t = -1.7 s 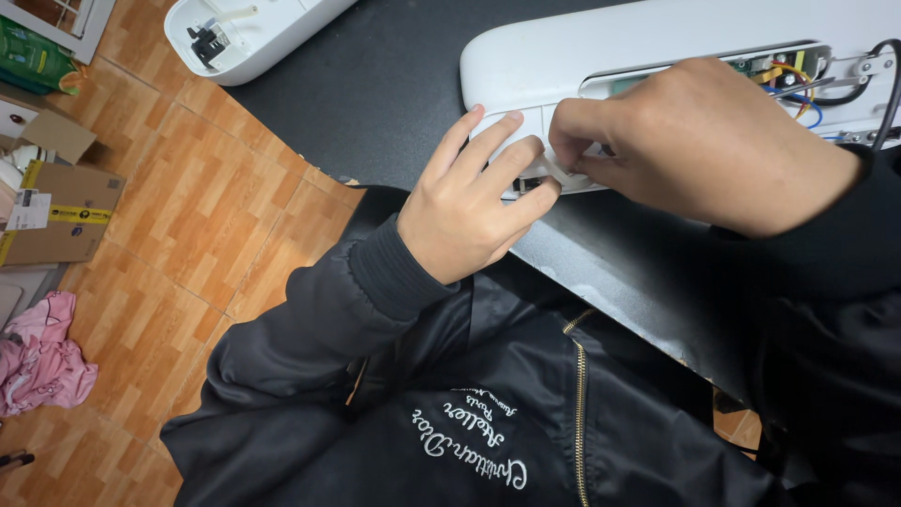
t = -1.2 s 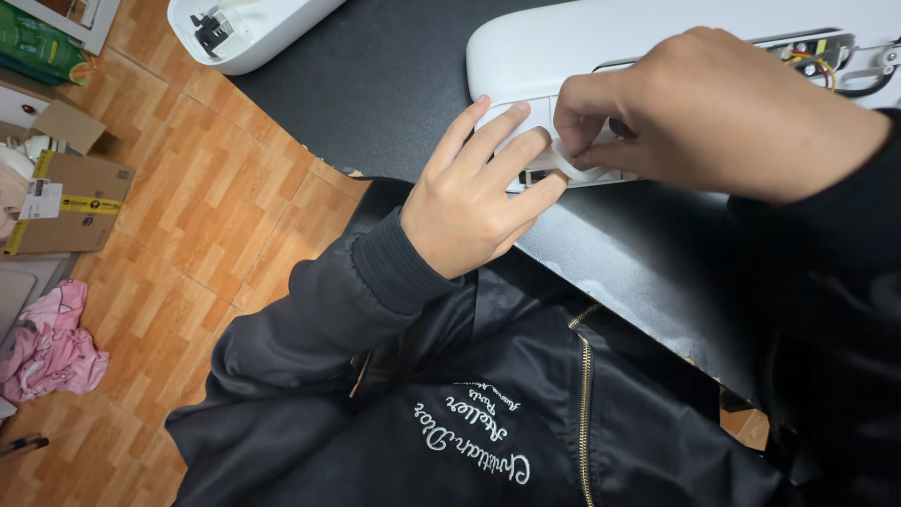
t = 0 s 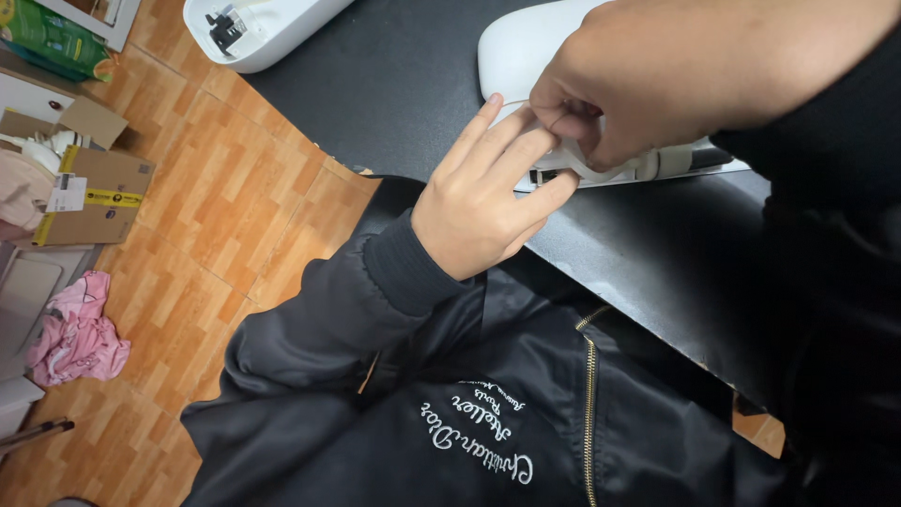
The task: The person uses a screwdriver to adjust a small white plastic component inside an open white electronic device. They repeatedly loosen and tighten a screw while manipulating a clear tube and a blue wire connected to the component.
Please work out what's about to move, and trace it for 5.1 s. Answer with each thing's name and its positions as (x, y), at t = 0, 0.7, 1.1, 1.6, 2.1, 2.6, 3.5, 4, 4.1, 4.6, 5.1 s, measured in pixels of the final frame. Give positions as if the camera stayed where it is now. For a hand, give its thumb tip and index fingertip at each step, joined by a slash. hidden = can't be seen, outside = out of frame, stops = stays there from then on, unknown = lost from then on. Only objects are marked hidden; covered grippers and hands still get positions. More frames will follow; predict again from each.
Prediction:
open white electronic device: (711, 77) (718, 77) (721, 79) (726, 75) (740, 70) (732, 71) stops
long blue wire: hidden hidden hidden hidden hidden (613, 131) (613, 131) (604, 158) (599, 161) hidden hidden
right hand: (609, 150)/(612, 146) (608, 155)/(603, 128) (612, 153)/(608, 134) (616, 149)/(600, 121) (609, 146)/(605, 145) (621, 113)/(609, 111) (644, 153)/(650, 164) (673, 141)/(634, 161) (668, 138)/(630, 166) (646, 131)/(617, 157) (610, 148)/(617, 157)

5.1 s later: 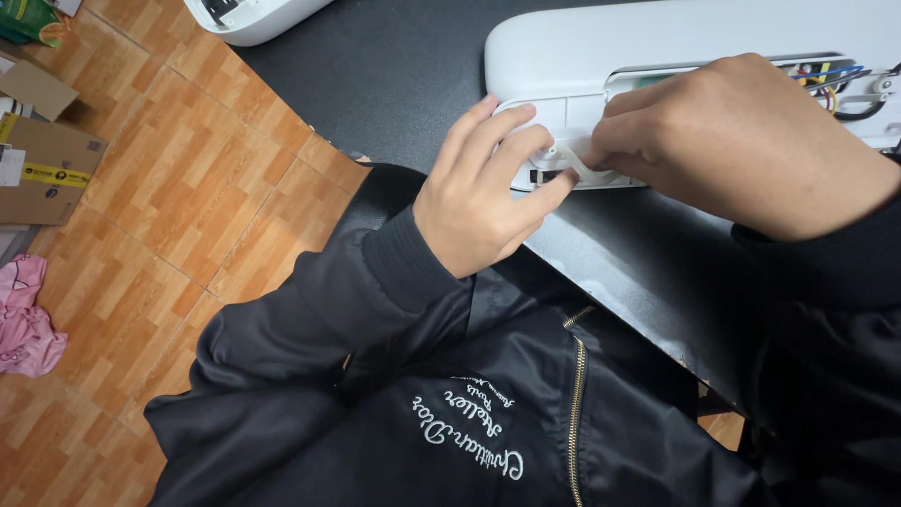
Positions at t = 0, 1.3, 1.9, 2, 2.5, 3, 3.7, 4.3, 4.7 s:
thin metal screwdriver: hidden (818, 85) (821, 81) (819, 90) (810, 137) (801, 185) (786, 222) (801, 211) (795, 195)
clear flexible tube: (581, 170) (580, 168) (580, 167) (582, 168) (589, 164) (589, 164) (585, 157) (580, 152) (563, 149)
left hand: (548, 162)/(563, 173) (529, 190)/(564, 177) (520, 180)/(567, 179) (507, 187)/(569, 180) (516, 191)/(569, 177) (511, 196)/(570, 178) (510, 198)/(569, 174) stops
right hand: (608, 154)/(612, 163) (642, 144)/(615, 161) (638, 143)/(609, 161) (626, 142)/(602, 156) (647, 174)/(599, 195) (613, 156)/(588, 172) (590, 153)/(624, 189) (607, 158)/(613, 181) (590, 170)/(587, 169)

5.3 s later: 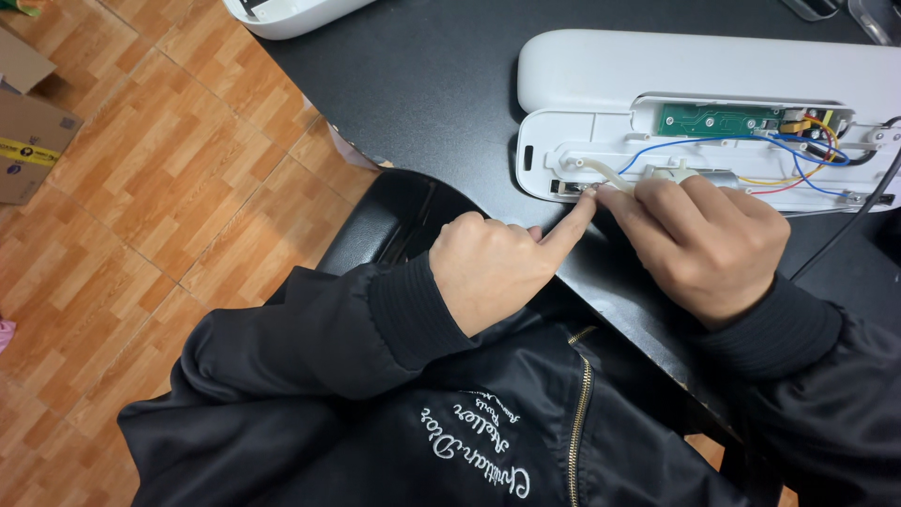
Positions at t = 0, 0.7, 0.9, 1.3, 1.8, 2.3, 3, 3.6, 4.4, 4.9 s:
thin metal screwdriver: (802, 213) (793, 222) (793, 223) (797, 222) (829, 236) (838, 239) (835, 240) (811, 246) (808, 246) (801, 247)
long blue wire: (690, 139) (690, 139) (690, 139) (690, 139) (690, 139) (755, 163) (762, 171) (761, 175) (761, 163) (767, 165)
clear flexible tube: (614, 177) (614, 177) (614, 177) (614, 177) (614, 177) (666, 203) (666, 206) (664, 218) stops
left hand: (525, 235)/(585, 193) (526, 234)/(583, 189) (540, 211)/(578, 185) (610, 117)/(641, 100) (599, 160)/(614, 135) (636, 199)/(670, 161) (639, 215)/(656, 199) (642, 220)/(660, 196) stops
right hand: (612, 173)/(615, 193) (623, 162)/(607, 186) (620, 166)/(609, 188) (608, 169)/(628, 201) (663, 197)/(638, 206) (660, 215)/(646, 220) (663, 214)/(645, 218) (658, 255)/(628, 247) (654, 242)/(632, 243) (644, 256)/(629, 255)

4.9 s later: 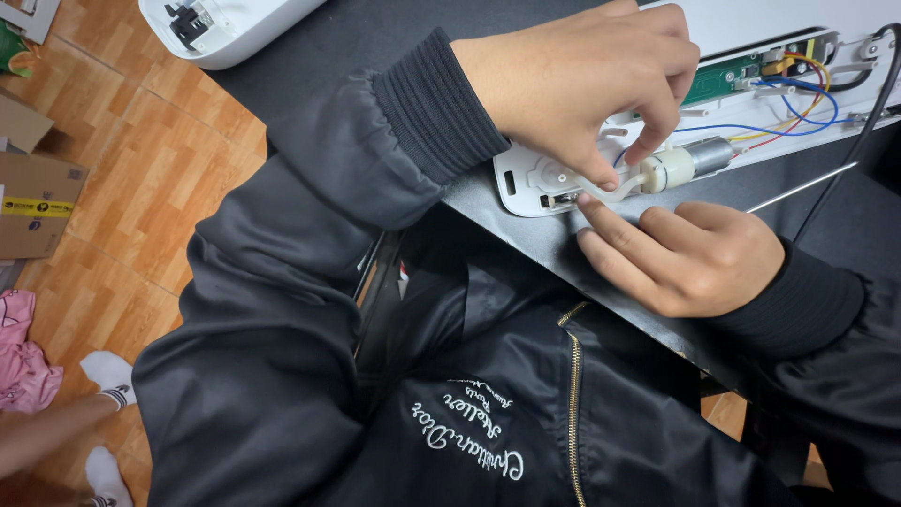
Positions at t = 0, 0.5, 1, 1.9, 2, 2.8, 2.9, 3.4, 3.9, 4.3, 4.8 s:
thin metal screwdriver: (771, 201) (775, 200) (768, 206) (771, 206) (770, 207) (792, 206) (794, 205) (779, 207) (775, 218) (771, 224) (779, 224)
long blue wire: (704, 127) (702, 120) (697, 121) (694, 121) (693, 122) (684, 125) (682, 126) (670, 128) stops
right hand: (616, 230)/(602, 231) (621, 224)/(605, 226) (614, 245)/(597, 232) (623, 226)/(597, 224) (621, 226)/(598, 225) (607, 212)/(609, 205) (598, 207)/(609, 204) (598, 190)/(602, 199) (600, 190)/(597, 188) (594, 190)/(593, 190) (606, 192)/(597, 182)

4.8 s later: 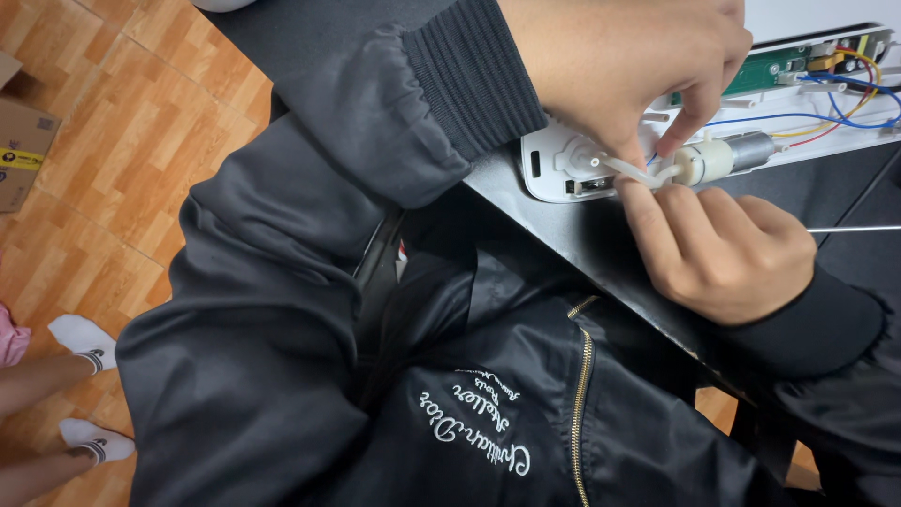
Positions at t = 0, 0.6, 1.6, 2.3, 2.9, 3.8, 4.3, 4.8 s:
thin metal screwdriver: (826, 230) (827, 214) (831, 208) (827, 204) (838, 211) (849, 205) stops
clear flexible tube: (645, 177) (645, 182) (647, 175) (645, 179) (652, 177) (656, 174) (661, 169) (663, 170)
left hand: (642, 181)/(651, 154) (648, 185)/(659, 154) (641, 185)/(657, 151) (645, 182)/(658, 154) (650, 188)/(659, 150) (658, 182)/(658, 142) (666, 196)/(660, 141) (657, 181)/(659, 141)
right hand: (638, 184)/(628, 172) (634, 183)/(631, 187) (637, 181)/(631, 181) (633, 191)/(623, 181) (633, 189)/(635, 185) (641, 184)/(638, 182) (644, 186)/(647, 182) (645, 182)/(646, 178)

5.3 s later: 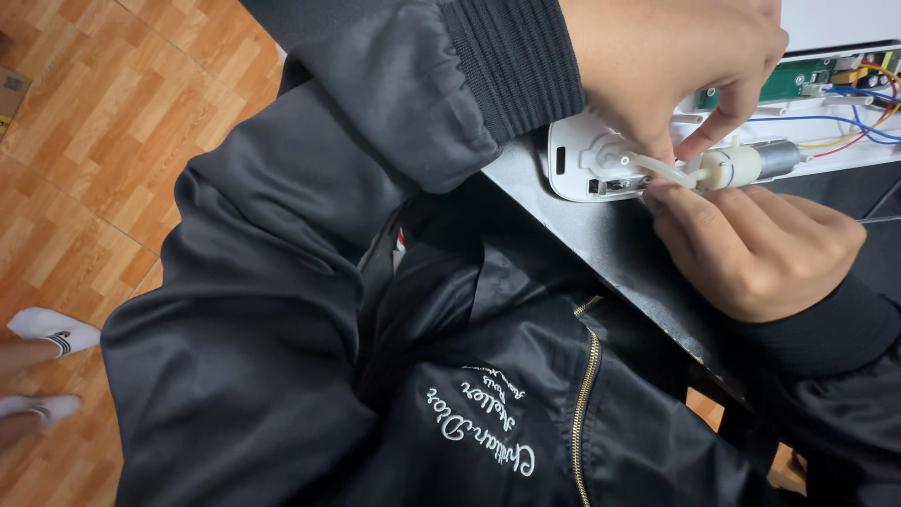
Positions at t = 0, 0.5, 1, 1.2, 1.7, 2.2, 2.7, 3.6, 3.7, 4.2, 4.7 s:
thin metal screwdriver: (876, 221) (865, 230) (857, 224) (858, 224) (873, 223) (872, 220) (870, 216) (875, 213) (876, 213) (881, 217) (884, 214)
long blue wire: (780, 118) (779, 117) (778, 116) (776, 119) (784, 117) (783, 123) (781, 119) (783, 118) (785, 118) (788, 109) (808, 107)
clear flexible tube: (677, 176) (668, 184) (665, 185) (663, 187) (665, 179) (665, 180) (662, 180) (664, 177) (665, 178) (674, 167) (706, 167)
left hand: (670, 199)/(681, 153) (675, 188)/(675, 152) (667, 180)/(674, 154) (661, 180)/(679, 153) (667, 179)/(677, 160) (671, 175)/(677, 172) (667, 169)/(679, 167) (678, 172)/(679, 159) (683, 175)/(680, 160) (694, 169)/(704, 156) (729, 140)/(716, 124)
right hand: (659, 185)/(667, 191) (664, 215)/(653, 186) (664, 211)/(660, 189) (662, 214)/(655, 193) (647, 192)/(668, 203) (660, 195)/(662, 195) (666, 195)/(660, 194) (659, 191)/(655, 190) (664, 184)/(654, 192) (663, 191)/(672, 189) (671, 185)/(667, 179)

